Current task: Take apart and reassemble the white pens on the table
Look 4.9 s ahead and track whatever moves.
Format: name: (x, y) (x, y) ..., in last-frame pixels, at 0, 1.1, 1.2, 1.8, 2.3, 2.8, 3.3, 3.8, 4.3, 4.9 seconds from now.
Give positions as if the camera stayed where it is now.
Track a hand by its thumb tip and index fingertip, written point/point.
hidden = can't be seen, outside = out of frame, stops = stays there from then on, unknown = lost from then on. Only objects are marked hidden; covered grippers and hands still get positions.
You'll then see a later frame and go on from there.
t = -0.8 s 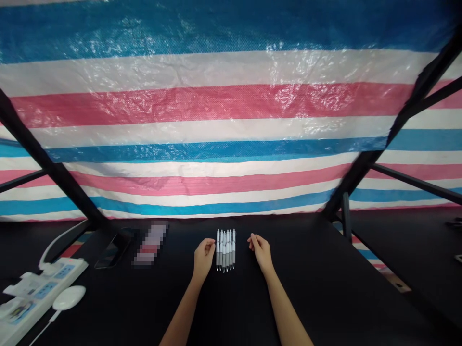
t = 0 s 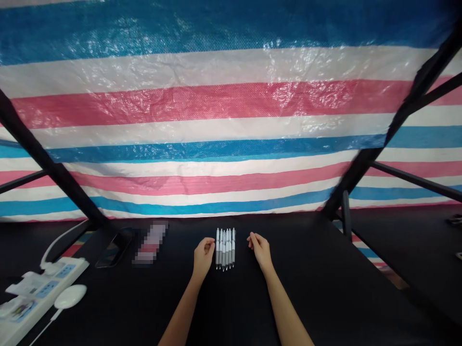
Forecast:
white pen with grey grip: (217, 248) (217, 248) (217, 248) (217, 248) (217, 248) (218, 247) (218, 247) (219, 248) (214, 243) (211, 238)
left hand: (213, 242)/(215, 242) (213, 242)/(215, 242) (213, 242)/(215, 242) (218, 244)/(217, 244) (218, 244)/(218, 243) (218, 244)/(218, 239) (217, 244)/(218, 236) (220, 246)/(221, 239) (212, 239)/(208, 231) (213, 241)/(208, 234)
right hand: (251, 232)/(248, 242) (251, 232)/(248, 242) (251, 232)/(248, 242) (251, 231)/(247, 242) (251, 231)/(247, 242) (251, 232)/(247, 242) (250, 232)/(247, 242) (250, 232)/(247, 242) (250, 232)/(247, 243) (224, 252)/(222, 246)

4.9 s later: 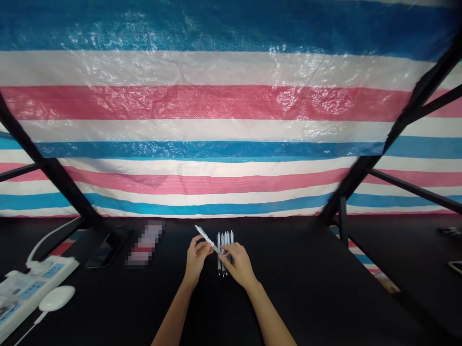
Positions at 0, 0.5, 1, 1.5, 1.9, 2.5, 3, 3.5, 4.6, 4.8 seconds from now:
white pen with grey grip: (209, 240) (220, 244) (218, 246) (219, 246) (218, 246) (217, 246) (218, 248) (214, 249) stops
left hand: (210, 243)/(205, 236) (210, 242)/(210, 238) (209, 242)/(206, 255) (209, 241)/(207, 254) (208, 241)/(207, 254) (208, 241)/(207, 254) (209, 241)/(207, 254) (202, 240)/(200, 258) stops
right hand: (221, 254)/(219, 248) (239, 240)/(233, 246) (237, 240)/(232, 250) (235, 242)/(233, 235) (235, 243)/(236, 230) (234, 242)/(231, 237) (230, 244)/(227, 246) (232, 247)/(230, 248) (244, 243)/(240, 245) (241, 244)/(237, 246)

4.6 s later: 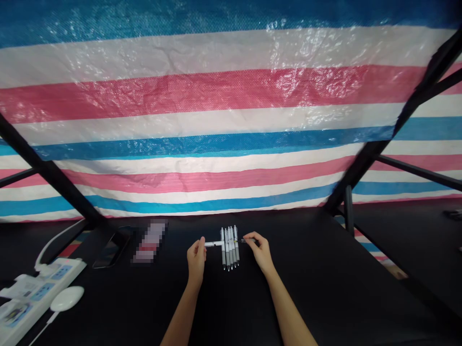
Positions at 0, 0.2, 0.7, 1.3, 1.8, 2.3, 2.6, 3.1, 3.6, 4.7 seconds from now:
right hand: (248, 238)/(244, 239) (245, 239)/(241, 241) (240, 240)/(237, 242) (235, 242)/(231, 241) (235, 242)/(232, 240) (237, 242)/(236, 232) (240, 241)/(239, 235) (240, 240)/(238, 248) (240, 240)/(240, 245) (241, 236)/(247, 253)

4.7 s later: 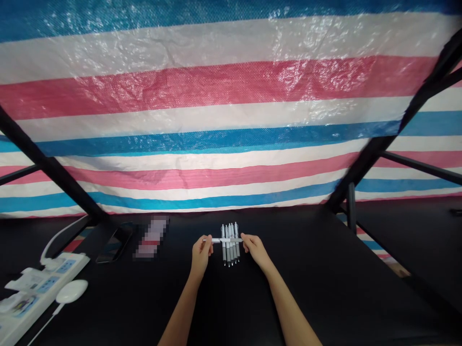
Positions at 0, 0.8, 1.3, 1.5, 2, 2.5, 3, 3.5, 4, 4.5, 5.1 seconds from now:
white pen with grey grip: (225, 240) (213, 235) (208, 243) (209, 242) (209, 243) (209, 242) (208, 243) (207, 243) (208, 244) (211, 241) hidden
white pen with grey grip: (224, 245) (224, 245) (223, 245) (225, 244) (231, 242) (241, 243) (241, 243) (239, 240) (239, 239) (240, 232) (232, 232)
bunch of four white pens: (232, 244) (232, 244) (232, 242) (234, 241) (240, 240) (248, 242) (249, 246) stops
left hand: (211, 235)/(211, 248) (210, 218)/(209, 215) (209, 220)/(212, 220) (208, 220)/(212, 217) (210, 220)/(213, 219) (210, 220)/(211, 216) (211, 221)/(214, 220) (209, 220)/(212, 218) (211, 221)/(214, 220) (214, 228)/(210, 215) (218, 230)/(223, 226)
right hand: (241, 232)/(247, 249) (239, 235)/(238, 249) (224, 251)/(222, 240) (225, 252)/(222, 240) (227, 250)/(226, 240) (236, 241)/(239, 249) (237, 239)/(239, 248) (235, 243)/(236, 241) (239, 240)/(233, 237) (241, 235)/(237, 227) (242, 231)/(236, 227)

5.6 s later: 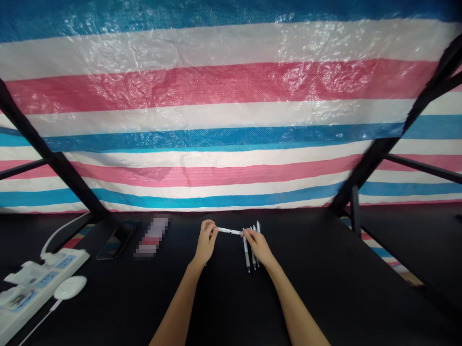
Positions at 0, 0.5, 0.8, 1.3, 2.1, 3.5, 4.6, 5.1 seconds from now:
white pen with grey grip: (232, 232) (227, 225) (222, 221) (223, 221) (223, 220) (228, 233) (224, 234) (224, 234)
left hand: (216, 227)/(218, 231) (207, 223)/(211, 230) (203, 221)/(206, 230) (204, 222)/(207, 230) (204, 222)/(207, 231) (209, 224)/(211, 237) (207, 224)/(212, 226) (206, 223)/(212, 226)
right hand: (244, 229)/(241, 239) (237, 232)/(238, 220) (245, 235)/(252, 231) (250, 233)/(250, 235) (251, 230)/(251, 231) (245, 230)/(242, 239) (240, 235)/(236, 234) (238, 235)/(235, 235)

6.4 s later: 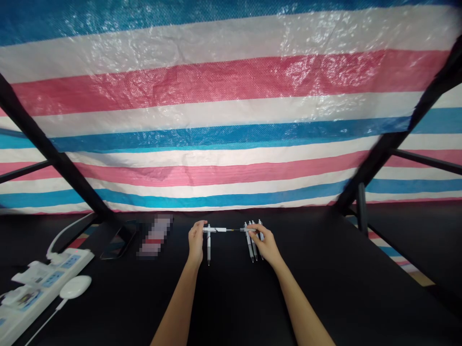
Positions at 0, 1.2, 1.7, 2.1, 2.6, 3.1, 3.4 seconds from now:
left hand: (203, 222)/(207, 222) (210, 223)/(215, 225) (211, 222)/(216, 226) (207, 222)/(211, 224) stops
right hand: (250, 230)/(246, 228) (242, 233)/(238, 230) (242, 233)/(238, 233) (243, 234)/(242, 223) (246, 232)/(243, 228) (246, 232)/(244, 227) (247, 229)/(245, 240)

